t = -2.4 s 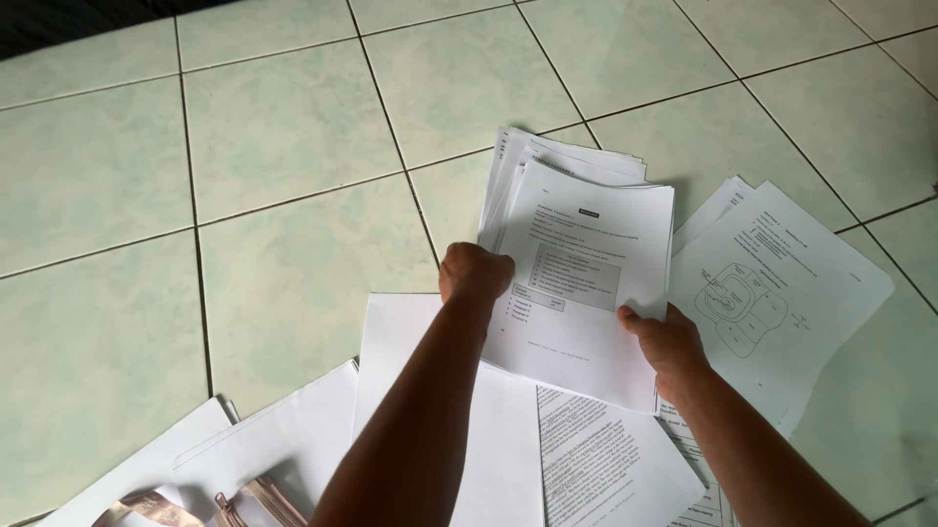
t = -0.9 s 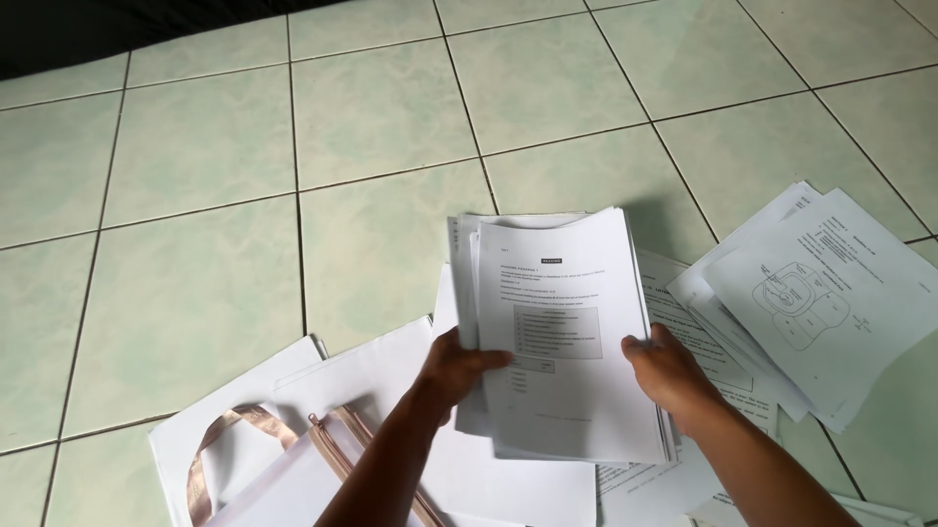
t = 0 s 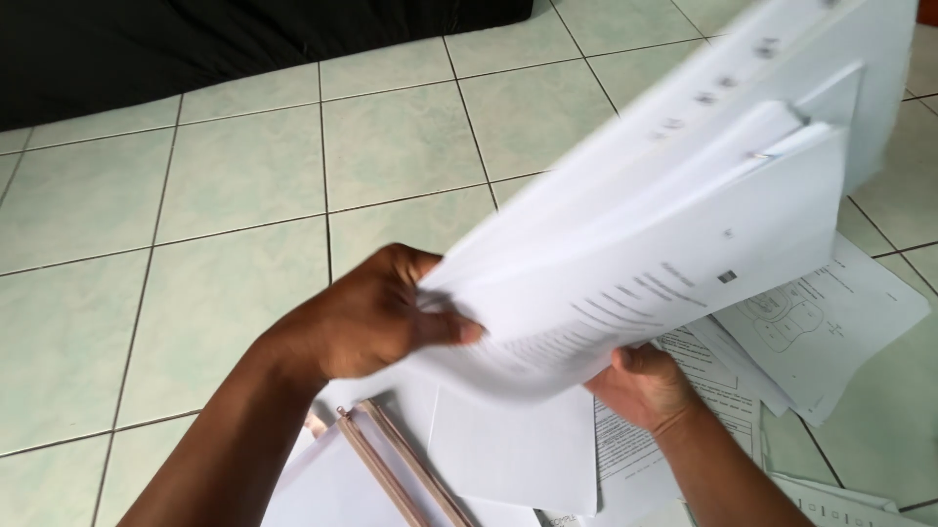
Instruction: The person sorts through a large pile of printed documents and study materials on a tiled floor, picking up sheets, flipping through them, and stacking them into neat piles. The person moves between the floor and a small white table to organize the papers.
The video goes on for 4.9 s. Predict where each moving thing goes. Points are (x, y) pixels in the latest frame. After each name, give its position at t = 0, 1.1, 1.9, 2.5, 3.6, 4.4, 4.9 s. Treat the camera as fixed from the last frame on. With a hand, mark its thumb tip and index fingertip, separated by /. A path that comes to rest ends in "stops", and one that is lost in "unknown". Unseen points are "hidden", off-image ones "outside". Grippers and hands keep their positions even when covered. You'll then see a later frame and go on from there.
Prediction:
stack of printed worksheets with grey box: (645, 234) (552, 293) (745, 232) (795, 282) (803, 293) (776, 231) (878, 239)
left hand: (484, 336)/(491, 315) (473, 344)/(470, 321) (649, 257)/(629, 226) (713, 265)/(700, 245) (719, 258)/(690, 260) (784, 221)/(763, 206) (715, 270)/(690, 257)
right hand: (614, 352)/(573, 316) (586, 343)/(595, 344) (736, 337)/(736, 344) (816, 349)/(825, 359) (849, 359)/(832, 364) (784, 345)/(763, 329) (846, 340)/(828, 299)

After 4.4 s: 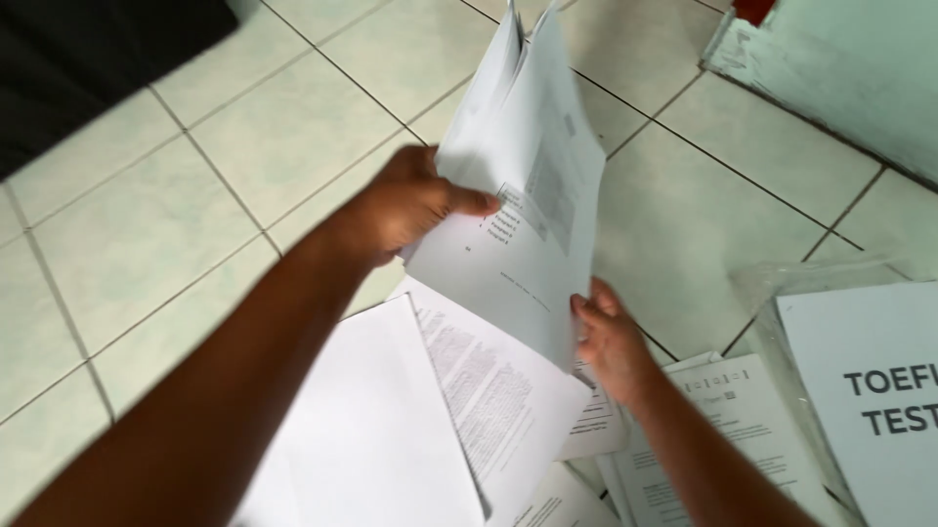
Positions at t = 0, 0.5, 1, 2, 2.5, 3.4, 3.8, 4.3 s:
stack of printed worksheets with grey box: (520, 198) (561, 215) (506, 324) (489, 283) (504, 335) (487, 343) (527, 269) (896, 320)
left hand: (496, 207)/(488, 185) (407, 332)/(401, 306) (434, 389)/(418, 318) (443, 340)/(437, 335) (438, 380)/(422, 326) (294, 340)/(344, 312) (398, 271)/(420, 265) (728, 367)/(681, 302)
right hand: (579, 297)/(567, 279) (591, 306)/(578, 256) (560, 368)/(574, 320) (565, 361)/(574, 350) (545, 361)/(554, 315) (530, 370)/(542, 332) (612, 346)/(622, 324) outside

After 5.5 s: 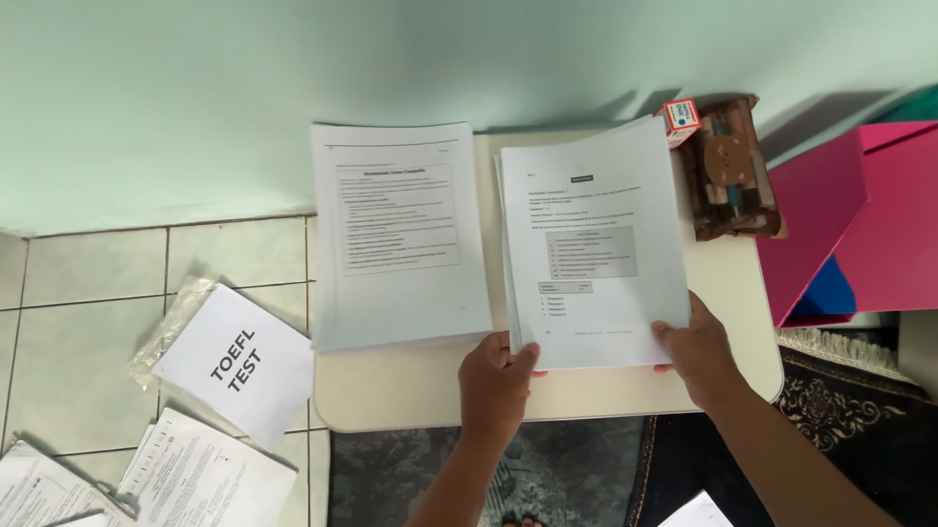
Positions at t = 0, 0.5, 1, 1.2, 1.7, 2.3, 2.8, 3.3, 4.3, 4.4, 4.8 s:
stack of printed worksheets with grey box: (594, 249) (588, 230) (575, 202) (575, 202) hidden hidden hidden hidden hidden hidden hidden
printed article pages: outside outside outside outside outside outside outside outside (84, 505) (89, 501) outside
left hand: (532, 344)/(528, 339) (522, 347)/(519, 341) (437, 280)/(433, 262) (281, 289)/(268, 264) outside outside outside outside outside outside outside
right hand: (656, 323)/(661, 294) (647, 302)/(661, 288) (584, 254)/(607, 198) (501, 243)/(512, 178) (213, 410)/(181, 346) outside/(146, 526) outside/(117, 487) outside/(125, 508) (153, 468)/(168, 449) (151, 466)/(166, 448) (116, 502)/(135, 472)

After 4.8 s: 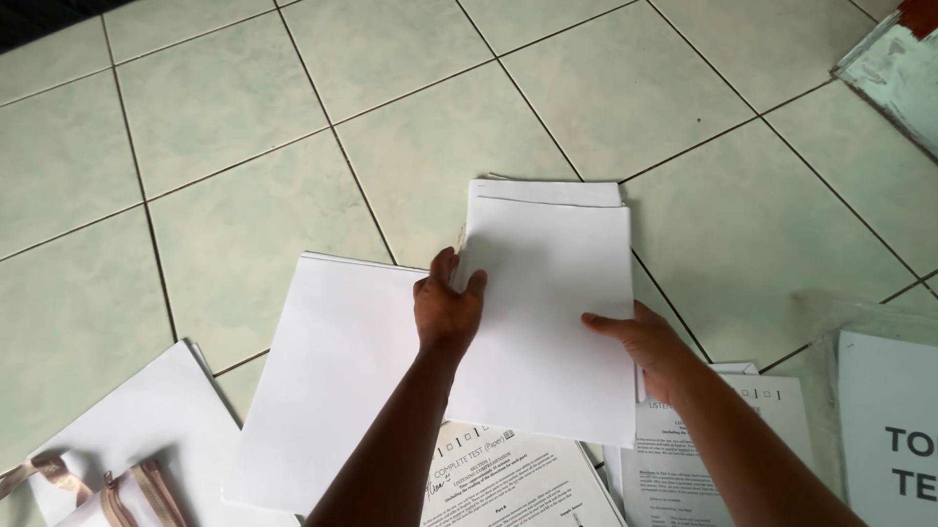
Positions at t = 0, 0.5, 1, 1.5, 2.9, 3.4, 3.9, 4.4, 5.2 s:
blank white paper bundle: (545, 319) (610, 286) (584, 477) outside (794, 513) (805, 524) (899, 417) (786, 463) outside
printed article pages: (557, 192) (596, 164) (536, 341) (531, 389) (805, 341) (802, 341) outside hidden hidden
left hand: (479, 275)/(449, 252) (445, 286)/(451, 278) (411, 508)/(397, 506) outside (684, 497)/(634, 469) (684, 484)/(658, 464) (685, 439)/(666, 415) (656, 444)/(633, 384) (838, 455)/(808, 432)
right hand: (585, 319)/(596, 310) (663, 295)/(664, 275) (654, 491)/(670, 406) outside/(661, 488) (846, 520)/(870, 481) (825, 519)/(863, 487) (887, 467)/(870, 438) (808, 450)/(799, 417) outside

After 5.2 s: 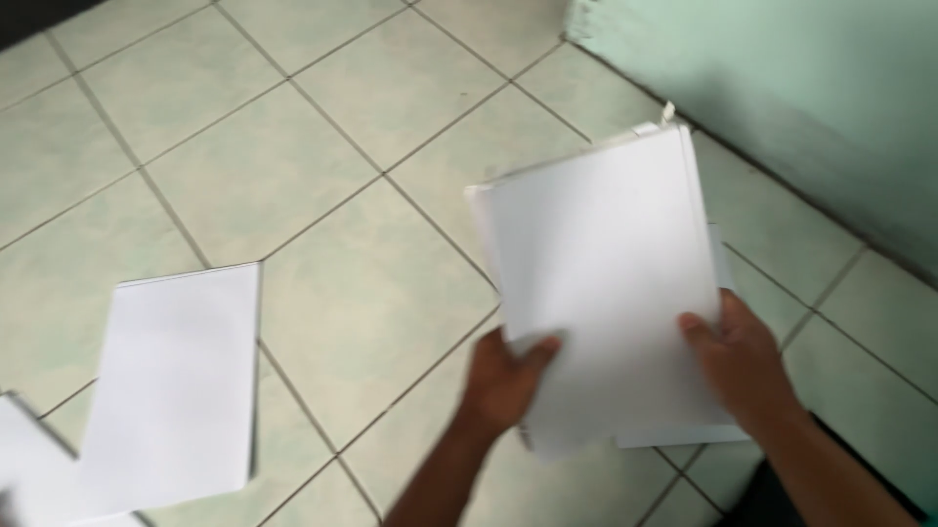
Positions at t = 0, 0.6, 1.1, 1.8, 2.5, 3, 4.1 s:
blank white paper bundle: (604, 290) (676, 334) (703, 270) (228, 364) (202, 384) (300, 335) (341, 432)
left hand: (554, 340)/(549, 331) (621, 346)/(591, 330) (595, 333)/(575, 295) (131, 387)/(102, 373) (116, 406)/(112, 402) (89, 385)/(120, 345) (249, 381)/(269, 364)
right hand: (684, 316)/(686, 304) (733, 347)/(744, 342) (738, 337)/(760, 313) (282, 375)/(293, 361) (253, 359)/(273, 343) (335, 327)/(341, 281) (422, 360)/(409, 340)

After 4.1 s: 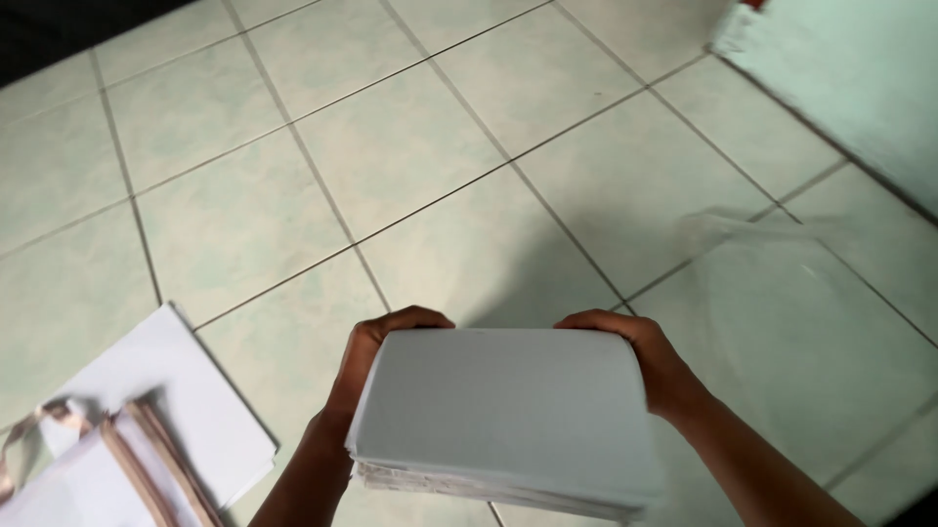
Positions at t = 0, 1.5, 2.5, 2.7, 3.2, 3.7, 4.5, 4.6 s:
blank white paper bundle: (501, 410) outside outside hidden outside outside outside outside
left hand: (436, 347)/(451, 334) outside unknown
right hand: (576, 357)/(559, 335) outside unknown

